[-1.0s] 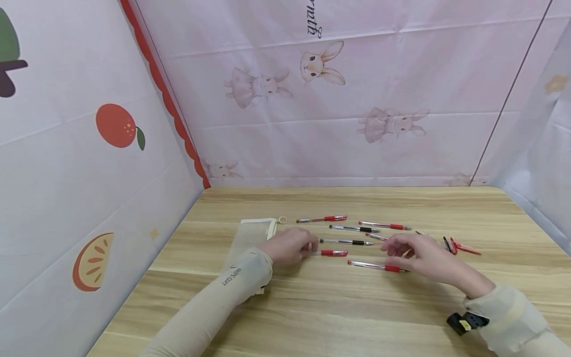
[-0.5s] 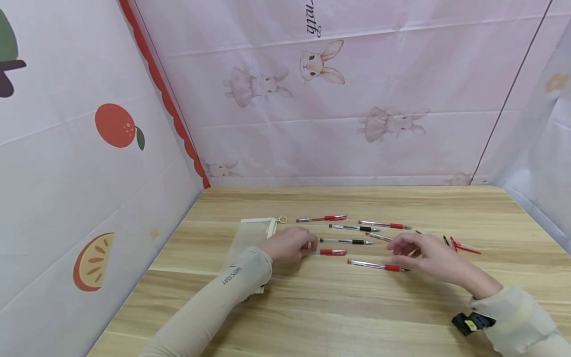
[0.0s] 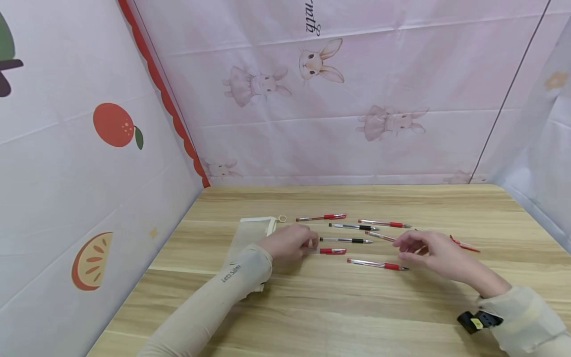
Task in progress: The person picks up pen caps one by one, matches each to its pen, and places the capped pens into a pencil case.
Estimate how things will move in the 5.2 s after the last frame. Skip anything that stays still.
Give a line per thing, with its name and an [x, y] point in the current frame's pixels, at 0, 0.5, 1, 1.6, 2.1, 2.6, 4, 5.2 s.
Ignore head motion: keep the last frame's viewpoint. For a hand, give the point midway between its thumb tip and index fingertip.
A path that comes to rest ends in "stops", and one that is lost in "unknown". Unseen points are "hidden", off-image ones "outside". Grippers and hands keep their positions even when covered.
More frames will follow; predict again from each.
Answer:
left hand: [309, 251] [319, 251] [335, 255] [351, 261] [355, 261] [357, 265] stops
right hand: [391, 252] [400, 249] [411, 247] [430, 241] [445, 238] [461, 238] [451, 244] [458, 245]

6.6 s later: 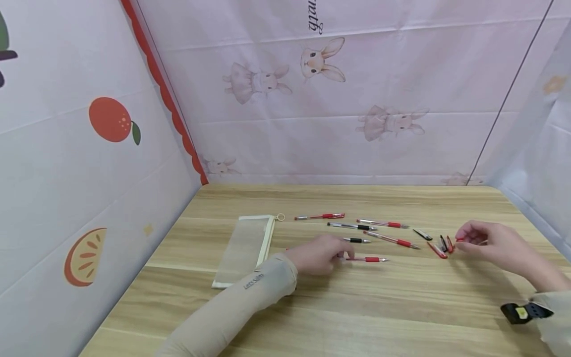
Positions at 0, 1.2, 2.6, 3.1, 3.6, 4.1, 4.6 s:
red gel pen: [360, 259] [348, 251] [349, 249] [350, 250] [345, 253] [340, 256] [339, 260]
red pen cap: [460, 241] [406, 242] [378, 245] [375, 247] [368, 252] [364, 256] [361, 259]
left hand: [341, 259] [329, 250] [332, 249] [333, 250] [332, 256] [327, 255] [324, 260]
right hand: [450, 242] [407, 243] [380, 245] [377, 247] [370, 252] [366, 258] [363, 262]

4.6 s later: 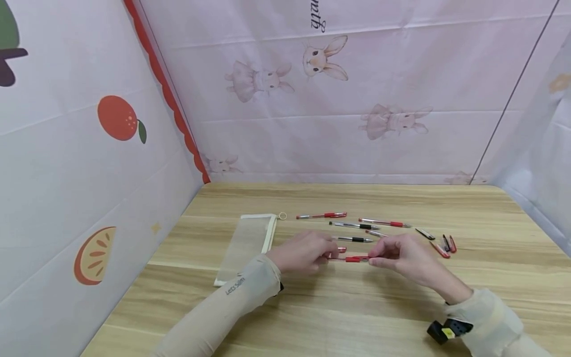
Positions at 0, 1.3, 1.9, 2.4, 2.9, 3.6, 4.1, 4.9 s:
left hand: [325, 259] [323, 266] [323, 266] [325, 263] [327, 260] [348, 245] [359, 238] [375, 236]
right hand: [365, 261] [375, 257] [379, 255] [381, 255] [383, 253] [405, 245] [433, 235] [447, 239]

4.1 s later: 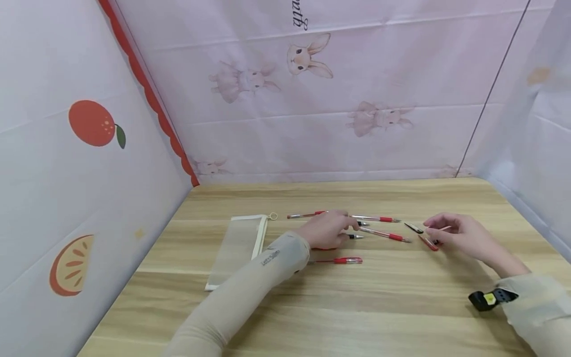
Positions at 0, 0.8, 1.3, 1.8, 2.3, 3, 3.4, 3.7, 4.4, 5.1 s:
red gel pen: [385, 235] [385, 235] [388, 235] [389, 234] [389, 234] [383, 234] [375, 231] [367, 230] [349, 227] [328, 227]
left hand: [349, 235] [364, 233] [369, 234] [375, 237] [375, 238] [376, 237] [367, 233] [360, 232] [341, 227] [323, 226]
right hand: [421, 229] [435, 233] [436, 234] [435, 234] [435, 234] [435, 235] [435, 235] [436, 235] [437, 237] [442, 239]

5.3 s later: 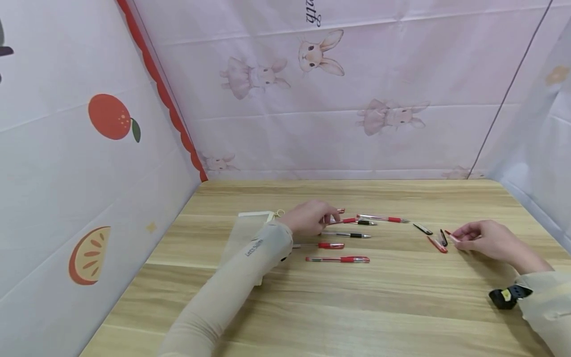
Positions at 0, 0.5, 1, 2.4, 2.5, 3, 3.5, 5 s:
red gel pen: [337, 222] [330, 222] [324, 224] [324, 231] [325, 231] [331, 233] [334, 235] [343, 236]
red pen cap: [451, 236] [452, 237] [448, 233] [396, 229] [391, 229] [376, 233] [369, 234] [367, 237]
left hand: [327, 224] [320, 225] [315, 225] [313, 232] [314, 233] [320, 235] [323, 238] [336, 240]
right hand: [452, 240] [452, 241] [445, 237] [393, 235] [389, 235] [373, 238] [367, 239] [363, 239]

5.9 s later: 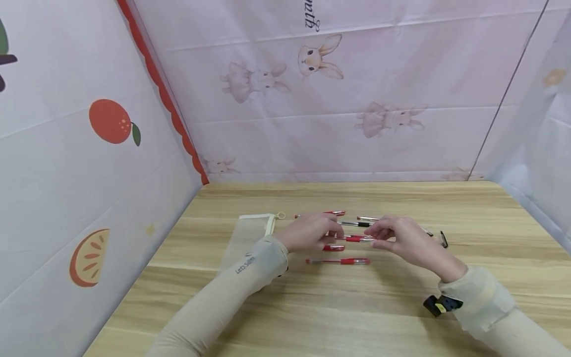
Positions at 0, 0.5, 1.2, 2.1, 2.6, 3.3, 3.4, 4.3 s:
red gel pen: [342, 237] [343, 237] [346, 240] [358, 247] [360, 247] [364, 250] [365, 251] [366, 258]
red pen cap: [365, 239] [366, 239] [369, 241] [382, 246] [382, 249] [386, 252] [387, 253] [391, 263]
left hand: [334, 242] [335, 240] [339, 243] [351, 249] [353, 251] [356, 254] [357, 255] [358, 240]
right hand: [363, 240] [364, 241] [366, 243] [382, 248] [387, 244] [393, 244] [394, 243] [404, 240]

